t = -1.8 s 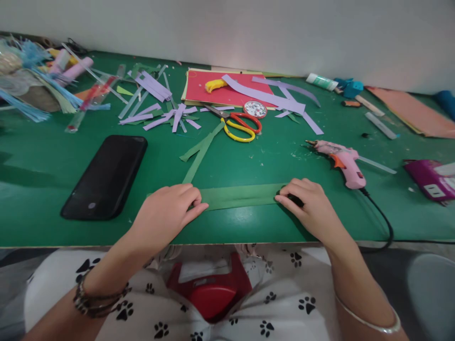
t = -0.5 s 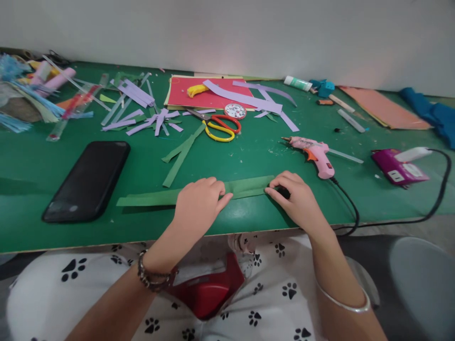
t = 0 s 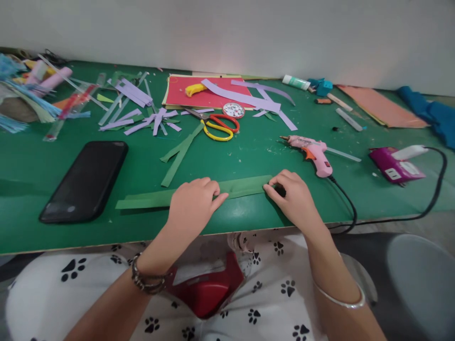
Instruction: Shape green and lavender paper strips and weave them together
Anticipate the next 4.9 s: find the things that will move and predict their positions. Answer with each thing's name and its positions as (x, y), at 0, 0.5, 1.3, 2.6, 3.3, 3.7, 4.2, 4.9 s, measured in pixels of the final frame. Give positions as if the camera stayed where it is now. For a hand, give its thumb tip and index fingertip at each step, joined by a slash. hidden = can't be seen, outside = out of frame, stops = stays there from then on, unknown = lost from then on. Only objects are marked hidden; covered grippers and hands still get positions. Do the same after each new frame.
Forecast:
wide green paper strip: (201, 192) (203, 194) (205, 191) (193, 195) (191, 197) (194, 197) (201, 197) (211, 195)
left hand: (222, 195)/(211, 202) (218, 196)/(207, 203) (219, 195)/(208, 201) (222, 205)/(210, 207) (227, 202)/(215, 207) (213, 200)/(201, 208) (194, 201)/(181, 209) (176, 201)/(168, 209)
right hand: (265, 185)/(269, 193) (269, 183)/(273, 192) (277, 184)/(266, 178) (244, 200)/(249, 206) (250, 198)/(257, 208) (253, 198)/(261, 208) (260, 196)/(267, 206) (279, 185)/(279, 192)

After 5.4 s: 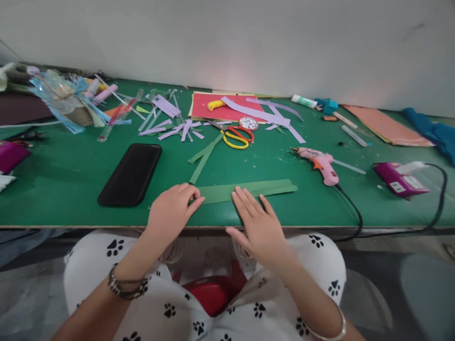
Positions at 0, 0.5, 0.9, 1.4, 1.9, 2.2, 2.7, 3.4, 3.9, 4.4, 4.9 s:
wide green paper strip: (233, 191) (230, 192) (230, 190) (227, 184) (228, 185) (227, 184) (227, 187) (225, 187) (230, 188) stops
left hand: (202, 196)/(196, 203) (191, 197)/(185, 204) (238, 219)/(242, 202) (242, 201)/(244, 188) (224, 190)/(222, 189) (224, 190)/(222, 191) (213, 186)/(208, 189) (212, 200)/(211, 189) (212, 218)/(209, 191) (206, 221)/(197, 190) (199, 223)/(186, 190)
right hand: (226, 226)/(231, 195) (271, 211)/(272, 189) (269, 211)/(270, 189) (257, 194)/(253, 194) (250, 190)/(247, 191) (246, 191)/(244, 190) (250, 185)/(253, 191) (267, 183)/(268, 189) (249, 191)/(245, 172) (200, 218)/(211, 186) (234, 210)/(242, 184)

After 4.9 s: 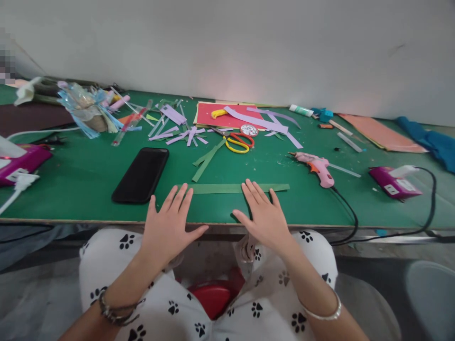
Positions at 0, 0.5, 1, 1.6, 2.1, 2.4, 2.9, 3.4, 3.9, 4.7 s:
wide green paper strip: (230, 189) (232, 188) (233, 187) (233, 188) (237, 190) (238, 192) (235, 196) stops
left hand: (202, 221)/(190, 190) (204, 220)/(190, 190) (268, 215)/(257, 186) (202, 219)/(188, 191) (222, 196)/(222, 189) (224, 200)/(226, 198) (239, 203)/(234, 199) (235, 200)/(229, 203) (212, 202)/(205, 207) (186, 202)/(184, 207)
right hand: (235, 208)/(242, 185) (275, 205)/(279, 187) (273, 205)/(278, 187) (274, 205)/(278, 187) (257, 195)/(249, 197) (252, 197)/(248, 201) (252, 197)/(248, 199) (249, 198)/(254, 204) (262, 193)/(266, 203) (200, 233)/(203, 200)

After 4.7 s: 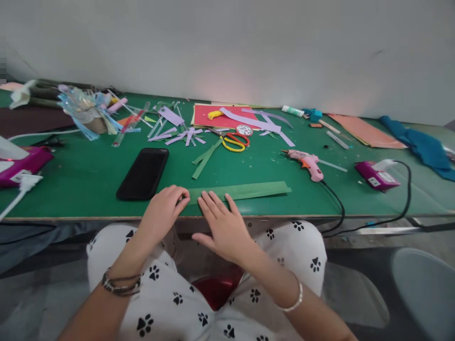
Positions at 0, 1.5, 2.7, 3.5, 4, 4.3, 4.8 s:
wide green paper strip: (234, 192) (234, 191) (234, 183) (222, 183) (220, 182) (215, 183) (246, 204)
left hand: (189, 198)/(187, 203) (182, 228)/(183, 200) (215, 197)/(217, 184) (218, 176)/(208, 182) (213, 176)/(204, 184) (226, 182)/(217, 190) (140, 187)/(136, 202)
right hand: (203, 225)/(204, 195) (262, 208)/(271, 187) (265, 192)/(258, 180) (259, 171)/(257, 182) (247, 174)/(245, 171) (230, 186)/(239, 197) (286, 195)/(297, 209)

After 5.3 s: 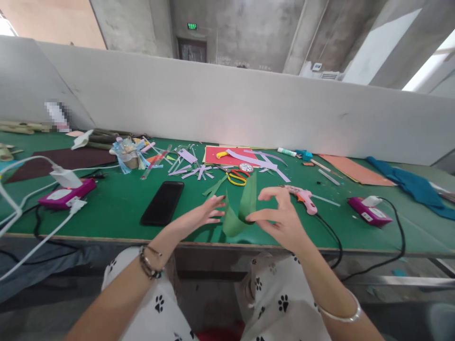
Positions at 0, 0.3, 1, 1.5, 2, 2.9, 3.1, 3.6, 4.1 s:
wide green paper strip: (240, 213) (231, 198) (232, 222) (230, 225) (229, 229) (231, 234) (236, 233) (238, 235) (231, 224)
left hand: (214, 191)/(227, 197) (195, 175)/(215, 175) (207, 177)/(211, 195) (219, 186)/(215, 200) (228, 190)/(226, 197) (231, 182)/(230, 188) (229, 181)/(230, 188) (229, 178)/(229, 181) (229, 181)/(226, 191)
right hand: (256, 211)/(246, 221) (254, 193)/(245, 198) (229, 195)/(231, 198) (222, 185)/(227, 188) (234, 185)/(238, 187) (231, 183)/(235, 190) (231, 183)/(234, 189) (234, 179)/(238, 186) (232, 182)/(238, 192)

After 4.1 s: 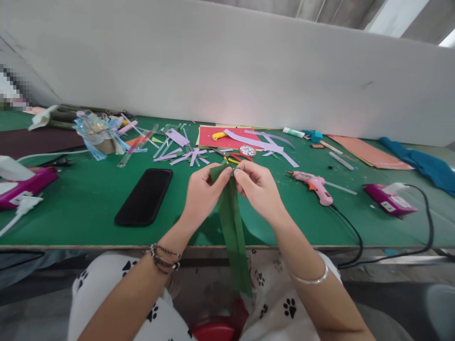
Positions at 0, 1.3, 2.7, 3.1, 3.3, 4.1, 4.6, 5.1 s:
wide green paper strip: (233, 230) (239, 225) (235, 211) (239, 221) (238, 216) (237, 217) (235, 208) (233, 208)
left hand: (229, 169)/(225, 184) (226, 165)/(224, 175) (229, 169)/(224, 183) (228, 170)/(226, 183) (220, 164)/(218, 177) (227, 169)/(224, 180) (238, 175)/(234, 182) (226, 166)/(226, 174)
right hand: (234, 171)/(242, 184) (235, 170)/(244, 185) (233, 166)/(243, 182) (232, 170)/(241, 185) (232, 170)/(243, 186) (233, 167)/(243, 185) (237, 161)/(246, 184) (232, 166)/(243, 188)

